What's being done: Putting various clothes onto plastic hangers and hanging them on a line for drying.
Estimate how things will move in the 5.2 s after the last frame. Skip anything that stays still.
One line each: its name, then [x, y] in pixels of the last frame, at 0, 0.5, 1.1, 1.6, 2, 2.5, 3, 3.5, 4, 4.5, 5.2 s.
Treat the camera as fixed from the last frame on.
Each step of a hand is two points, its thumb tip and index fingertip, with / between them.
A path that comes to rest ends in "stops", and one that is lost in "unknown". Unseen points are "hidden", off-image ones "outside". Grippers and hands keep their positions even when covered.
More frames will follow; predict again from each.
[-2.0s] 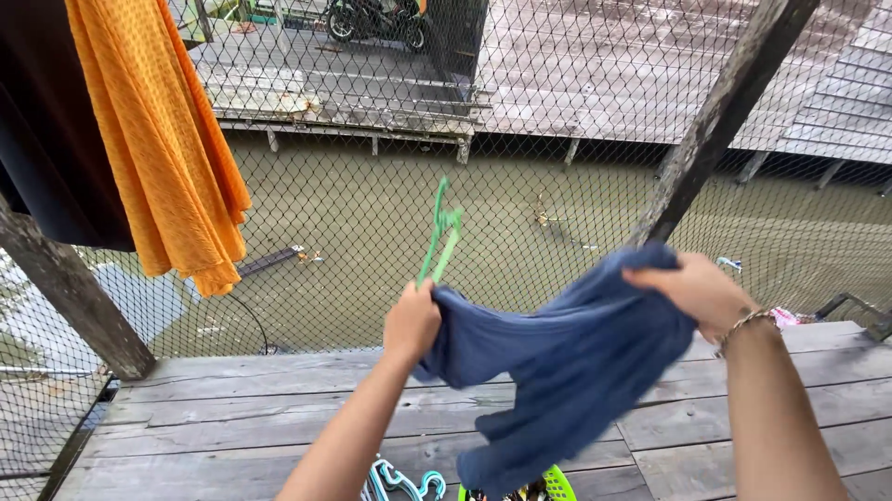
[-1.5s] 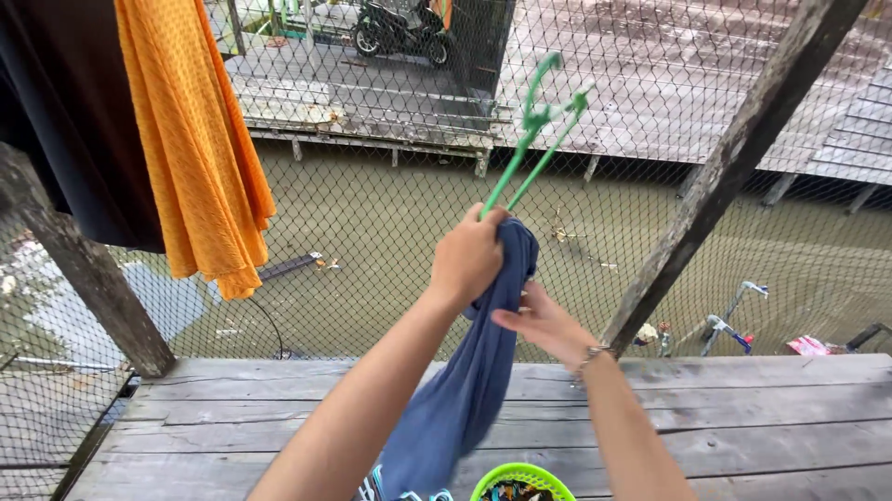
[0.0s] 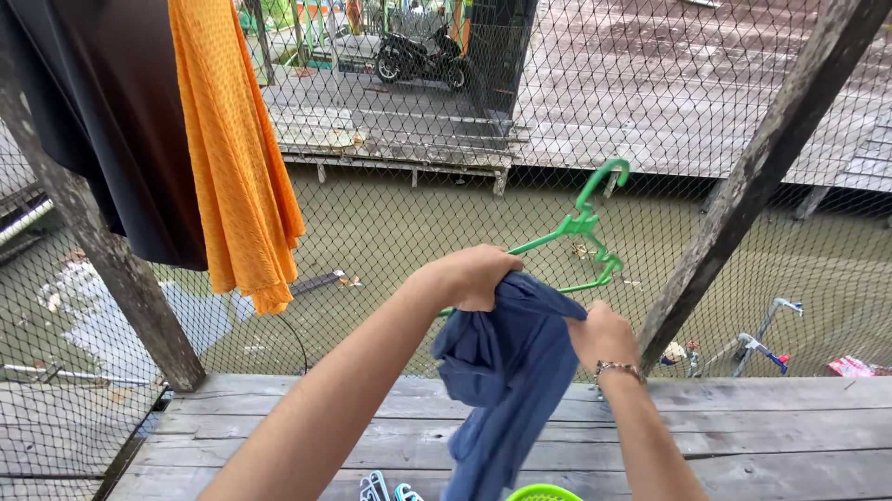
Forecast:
green plastic hanger: [564, 248] [567, 245] [562, 264] [608, 354] [571, 367] [541, 302] [530, 268] [520, 274] [510, 311] [544, 256] [510, 232]
blue garment: [509, 369] [497, 355] [549, 375] [546, 352] [516, 380] [485, 425] [481, 388] [508, 412] [503, 409] [483, 374] [448, 351]
left hand: [485, 296]/[513, 280] [498, 316]/[519, 285] [493, 308]/[486, 301] [508, 373]/[505, 358] [490, 387]/[495, 371] [470, 299]/[457, 294] [454, 277]/[446, 270] [447, 295]/[441, 289] [508, 318]/[509, 331] [442, 283]/[437, 278] [544, 335]/[536, 329]
right hand: [565, 305]/[591, 317] [549, 331]/[535, 336] [648, 327]/[567, 295] [577, 254]/[553, 258] [541, 309]/[527, 303] [563, 334]/[575, 326] [559, 325]/[569, 328] [597, 299]/[604, 297] [511, 262]/[507, 263] [573, 252]/[548, 252] [528, 224]/[514, 227]

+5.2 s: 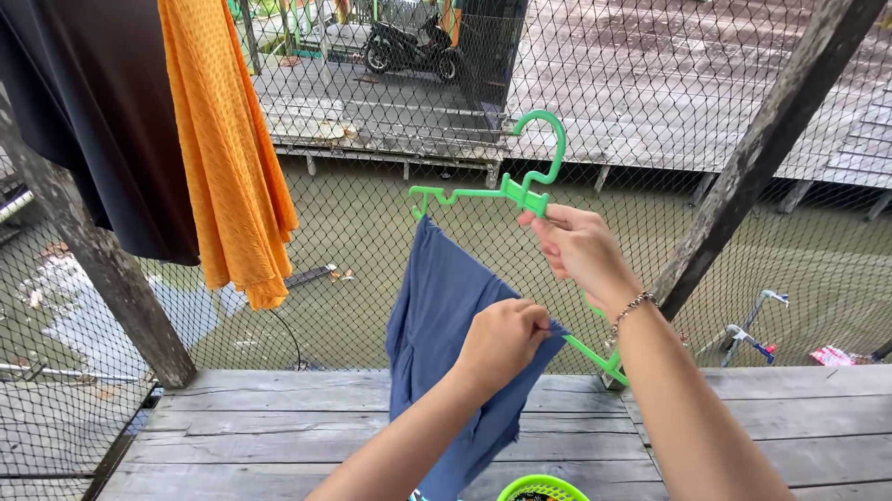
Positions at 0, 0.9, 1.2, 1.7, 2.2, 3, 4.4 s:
green plastic hanger: [516, 230] [522, 231] [531, 230] [559, 205] [529, 214] [560, 250] [468, 249]
blue garment: [453, 348] [455, 328] [480, 345] [516, 344] [482, 347] [495, 397] [435, 397]
left hand: [549, 332]/[541, 326] [539, 327]/[543, 298] [580, 402]/[586, 368] [505, 278]/[497, 262] [552, 321]/[559, 311] [537, 255]/[547, 282] [481, 263]/[480, 266]
right hand: [535, 222]/[520, 225] [537, 222]/[523, 224] [546, 219]/[532, 221] [592, 202]/[570, 207] [553, 212]/[534, 215] [568, 196]/[569, 194] [468, 232]/[462, 239]

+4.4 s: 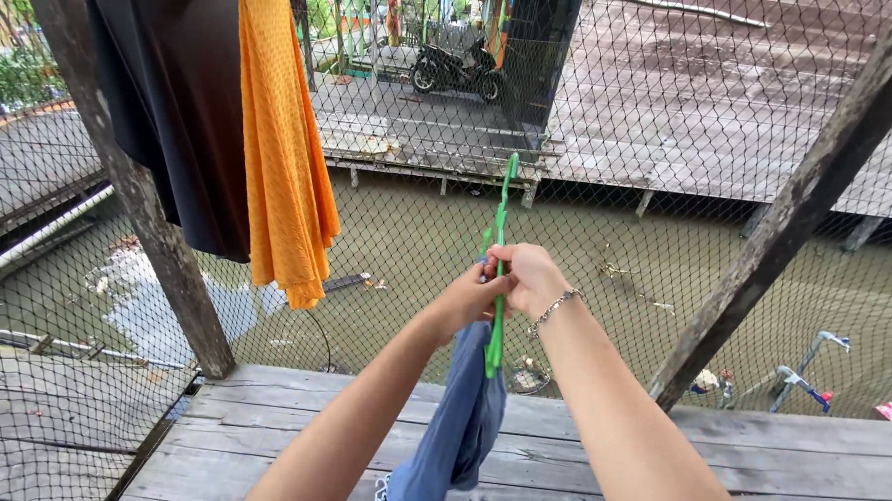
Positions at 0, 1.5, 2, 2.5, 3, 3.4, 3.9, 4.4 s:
green plastic hanger: [498, 264] [507, 120] [482, 77] [505, 59] [467, 61] [486, 86] [473, 65] [390, 79]
blue garment: [460, 411] [444, 287] [436, 296] [469, 260] [433, 267] [425, 285] [429, 275] [388, 293]
left hand: [511, 278]/[509, 281] [454, 138]/[439, 152] [383, 87]/[366, 105] [416, 72]/[405, 89] [376, 77]/[370, 93] [382, 90]/[370, 116] [363, 73]/[365, 78] [275, 94]/[272, 120]
right hand: [498, 248]/[492, 254] [460, 298]/[472, 293] [559, 190]/[566, 199] [394, 269]/[416, 273] [372, 330]/[391, 343] [564, 179]/[582, 197] [583, 205]/[589, 215] [418, 194]/[432, 176]

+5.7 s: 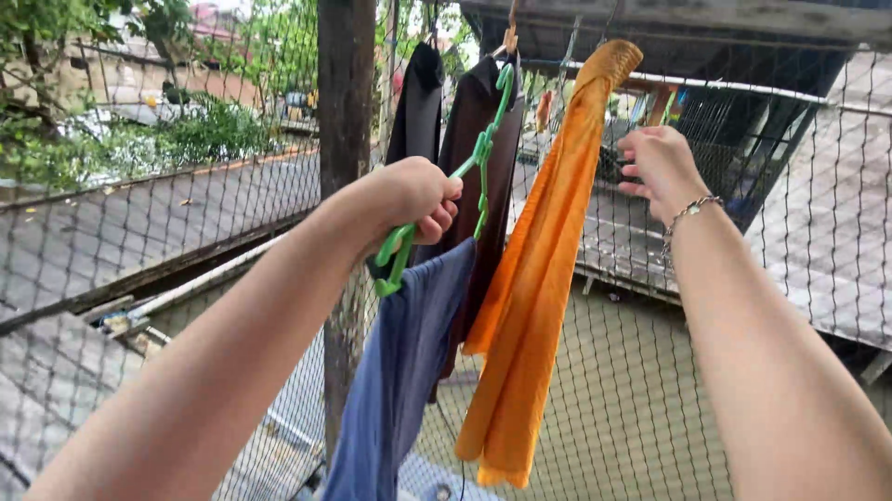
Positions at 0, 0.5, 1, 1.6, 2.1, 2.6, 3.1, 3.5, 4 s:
green plastic hanger: [460, 181] [487, 151] [517, 139] [543, 129] [515, 148] [389, 138] [372, 137] [424, 124] [488, 141]
blue garment: [397, 369] [454, 295] [452, 290] [493, 271] [467, 283] [347, 271] [321, 258] [379, 250] [440, 271]
orange shirt on hanger: [544, 271] [542, 222] [606, 220] [695, 246] [651, 241] [585, 209] stops
dark grey shirt on hanger: [481, 209] [481, 209] [481, 209] [481, 209] [481, 209] [481, 209] [478, 248] [532, 187] [607, 231]
left hand: [456, 180]/[453, 198] [468, 154]/[478, 164] [508, 146]/[500, 158] [537, 137]/[530, 150] [498, 154]/[491, 168] [358, 141]/[352, 155] [341, 143]/[337, 158] [383, 124]/[383, 141] [450, 131]/[447, 151]
right hand: [622, 140]/[629, 138] [569, 104]/[565, 105] [767, 45]/[777, 48] [843, 100]/[849, 96] [772, 121]/[815, 111] [512, 79]/[525, 90] [534, 107]/[546, 113] [619, 86]/[631, 89] [690, 96]/[702, 101]

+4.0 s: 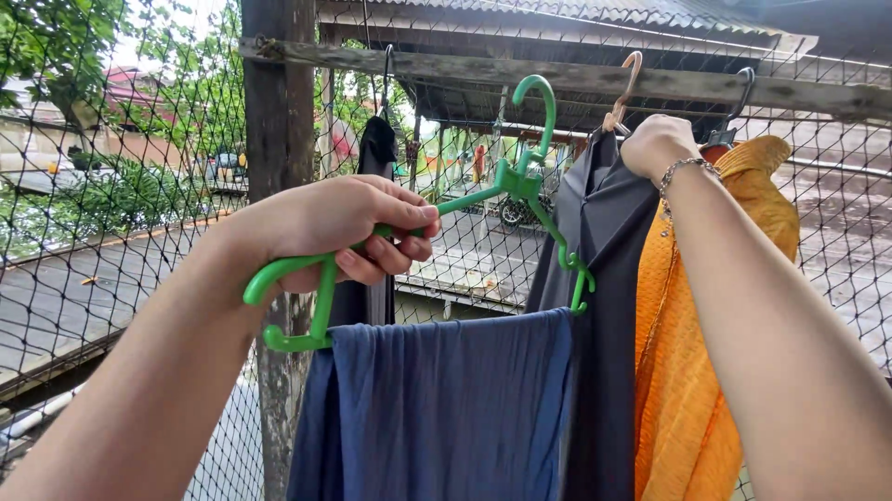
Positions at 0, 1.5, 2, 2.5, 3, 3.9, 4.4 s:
green plastic hanger: [481, 223] [292, 242] [362, 214] [410, 211] [393, 147] [356, 119] [380, 123]
blue garment: [439, 411] [236, 439] [310, 364] [350, 357] [347, 324] [336, 257] [341, 276]
dark grey shirt on hanger: [596, 299] [615, 309] stops
black shirt on hanger: [369, 250] [438, 293] [537, 302] [587, 309] [427, 217] stops
left hand: [427, 211]/[426, 239] [217, 257]/[199, 281] [309, 225]/[302, 239] [352, 223]/[348, 233] [333, 135]/[337, 140] [334, 93]/[351, 119] [361, 131]/[369, 132]
right hand: [638, 147]/[647, 151] [477, 134]/[477, 137] [575, 154]/[582, 163] [629, 194]/[642, 187] [454, 131]/[426, 174] [370, 100]/[366, 104] [393, 124]/[385, 126]

